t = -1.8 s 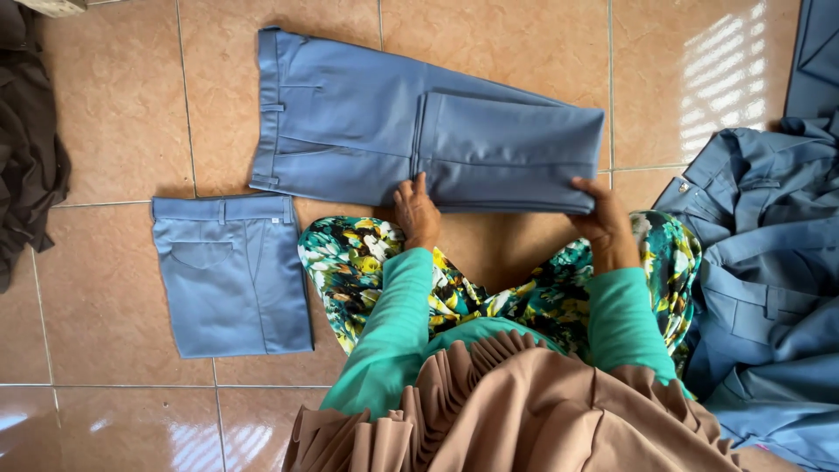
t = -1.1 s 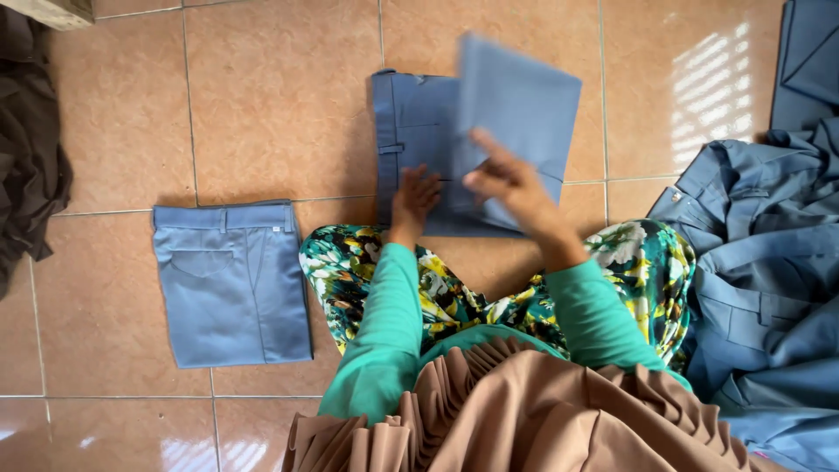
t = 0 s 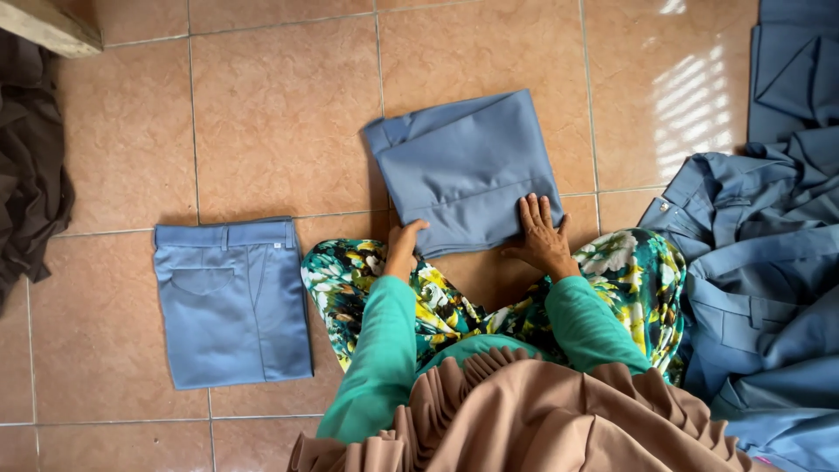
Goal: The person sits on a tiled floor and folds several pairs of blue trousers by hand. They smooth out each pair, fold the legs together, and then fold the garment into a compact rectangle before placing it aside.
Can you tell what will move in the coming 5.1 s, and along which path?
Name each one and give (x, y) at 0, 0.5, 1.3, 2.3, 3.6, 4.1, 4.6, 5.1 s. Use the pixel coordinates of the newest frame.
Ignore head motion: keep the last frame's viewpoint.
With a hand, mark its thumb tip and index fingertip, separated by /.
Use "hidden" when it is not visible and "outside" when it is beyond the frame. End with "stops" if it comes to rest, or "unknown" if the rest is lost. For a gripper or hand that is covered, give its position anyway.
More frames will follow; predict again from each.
blue trousers: (465, 173) (394, 179) (469, 176) (253, 218) (225, 303) (221, 303) stops
left hand: (434, 221)/(406, 224) (447, 182)/(415, 162) (460, 231)/(442, 239) (208, 281)/(203, 274) (258, 379)/(250, 387) (244, 384)/(212, 404) (228, 305)/(192, 309) (282, 237)/(248, 231)
right hand: (503, 254)/(523, 200) (469, 254)/(461, 239) (489, 238)/(472, 249) (282, 135)/(284, 125) (285, 247)/(284, 223) (292, 242)/(282, 223) (251, 280)/(230, 255) (308, 230)/(295, 197)

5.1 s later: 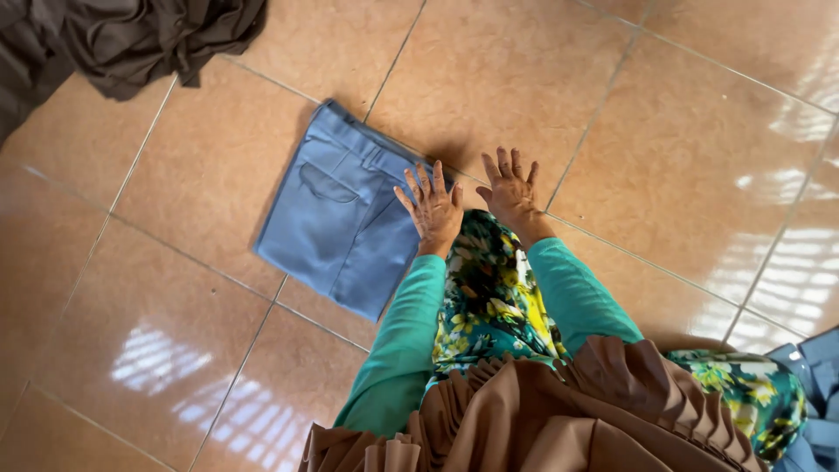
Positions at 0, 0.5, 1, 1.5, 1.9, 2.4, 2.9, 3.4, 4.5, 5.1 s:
left hand: (459, 185)/(436, 161) (509, 190)/(490, 167) (590, 209)/(572, 187) (699, 262)/(687, 234) (790, 355)/(787, 324) outside outside (834, 377)/(809, 371) outside/(825, 351) (795, 339)/(736, 297)
right hand: (477, 190)/(485, 154) (529, 202)/(543, 171) (608, 228)/(631, 202) (706, 284)/(737, 268) (785, 366)/(826, 363) outside outside outside outside (734, 345)/(772, 336)

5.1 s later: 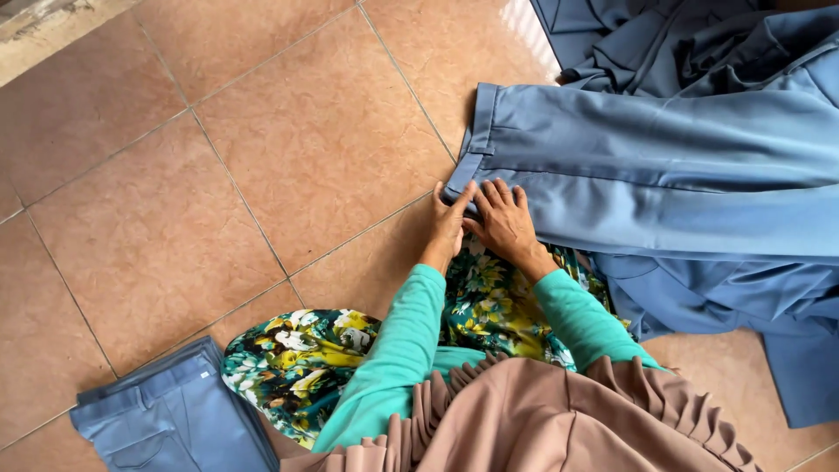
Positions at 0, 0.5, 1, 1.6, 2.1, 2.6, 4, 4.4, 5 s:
blue trousers: (669, 170) (597, 167) (464, 161) (421, 184) (369, 197) (354, 202) (280, 237) (249, 223) (216, 234)
left hand: (475, 180)/(440, 181) (386, 181)/(369, 170) (311, 232)/(298, 240) (285, 248)/(299, 256) (258, 285)/(276, 298) (283, 260)/(299, 276) (341, 282)/(328, 267) (287, 263)/(272, 247) (228, 264)/(224, 262)
right hand: (462, 221)/(473, 187) (455, 215)/(438, 180) (372, 226)/(343, 205) (402, 248)/(376, 229) (372, 253)/(342, 235) (394, 253)/(373, 234) (474, 190)/(478, 149) (424, 176)/(433, 136) (404, 142)/(410, 133)

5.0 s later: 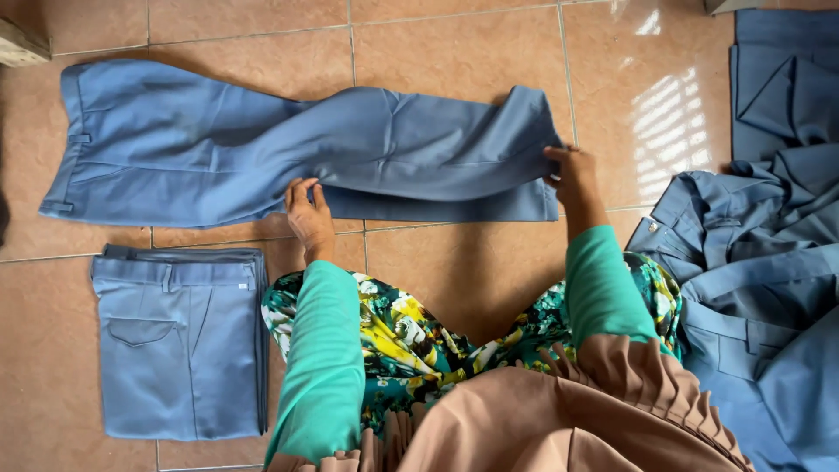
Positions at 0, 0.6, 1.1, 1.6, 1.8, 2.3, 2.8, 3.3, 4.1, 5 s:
blue trousers: (315, 151) (316, 161) (304, 166) (315, 192) (334, 196) (327, 207) (319, 192) (326, 190) (425, 218) (468, 206)
left hand: (317, 185)/(316, 181) (327, 209)/(325, 205) (377, 238)/(379, 206) (416, 266)/(425, 229) (451, 284)/(461, 243) (376, 216)/(405, 207) (338, 227)/(320, 215) (363, 244)/(345, 227) (520, 291)/(500, 277) (408, 243)/(378, 236)
right hand: (543, 149)/(550, 144) (564, 193)/(572, 189) (531, 210)/(546, 203) (562, 225)/(574, 218) (589, 230)/(593, 213) (413, 238)/(429, 189) (499, 245)/(513, 227) (506, 238)/(513, 241) (452, 211)/(460, 214) (473, 276)/(491, 228)

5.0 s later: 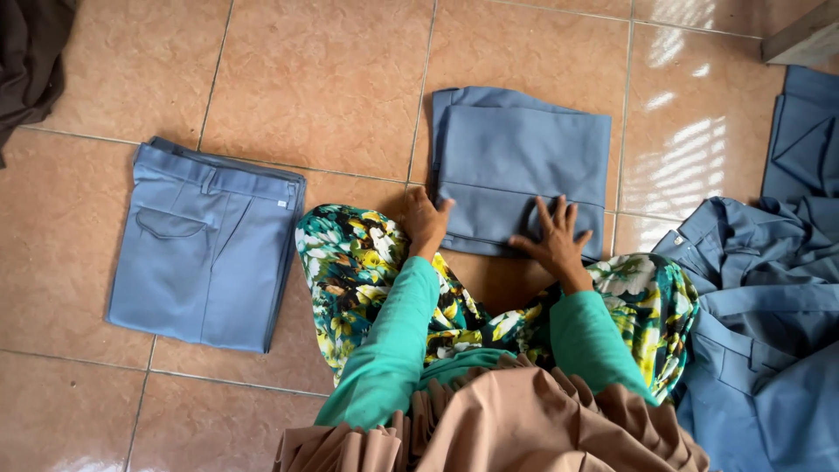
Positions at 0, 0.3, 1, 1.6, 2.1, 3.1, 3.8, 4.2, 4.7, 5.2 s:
blue trousers: (520, 174) (516, 179) (484, 147) (505, 159) (490, 163) (246, 164) (190, 242) (200, 236) (205, 239) (198, 242)
left hand: (452, 201)/(423, 189) (470, 221)/(444, 219) (536, 156)/(521, 131) (496, 201)/(489, 200) (478, 213)/(453, 212) (162, 232)/(136, 219) (209, 313)/(185, 328) (224, 323)/(196, 346) (222, 327)/(189, 349) (240, 231)/(195, 220)
right hand: (512, 240)/(538, 200) (513, 271)/(530, 210) (502, 226)/(505, 227) (531, 209)/(512, 215) (517, 213)/(506, 221) (335, 57)/(342, 24) (272, 184)/(277, 154) (288, 178)/(283, 149) (292, 183)/(291, 153) (267, 197)/(254, 162)

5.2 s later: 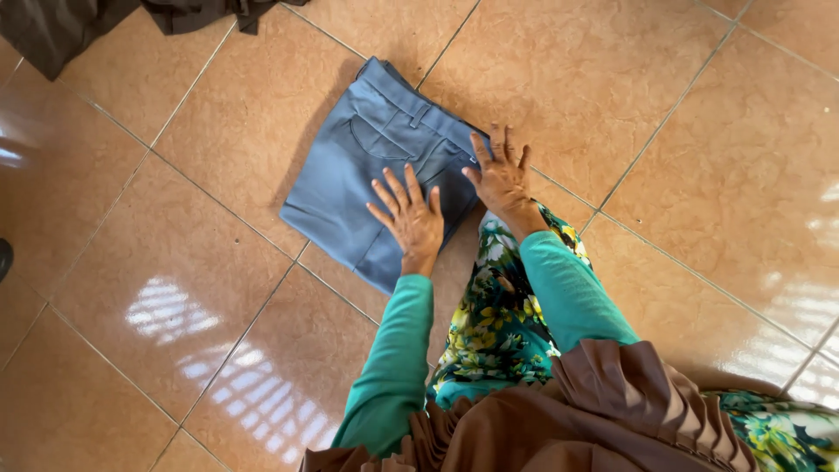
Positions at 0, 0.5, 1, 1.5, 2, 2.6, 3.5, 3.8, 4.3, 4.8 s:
left hand: (434, 191)/(406, 165) (479, 170)/(451, 147) (574, 175)/(556, 145) (717, 244)/(705, 207) outside outside outside outside outside (811, 313)/(794, 309)
right hand: (466, 169)/(474, 133) (491, 169)/(505, 133) (587, 189)/(613, 159) (720, 264)/(755, 248) outside outside outside outside outside (794, 349)/(802, 337)

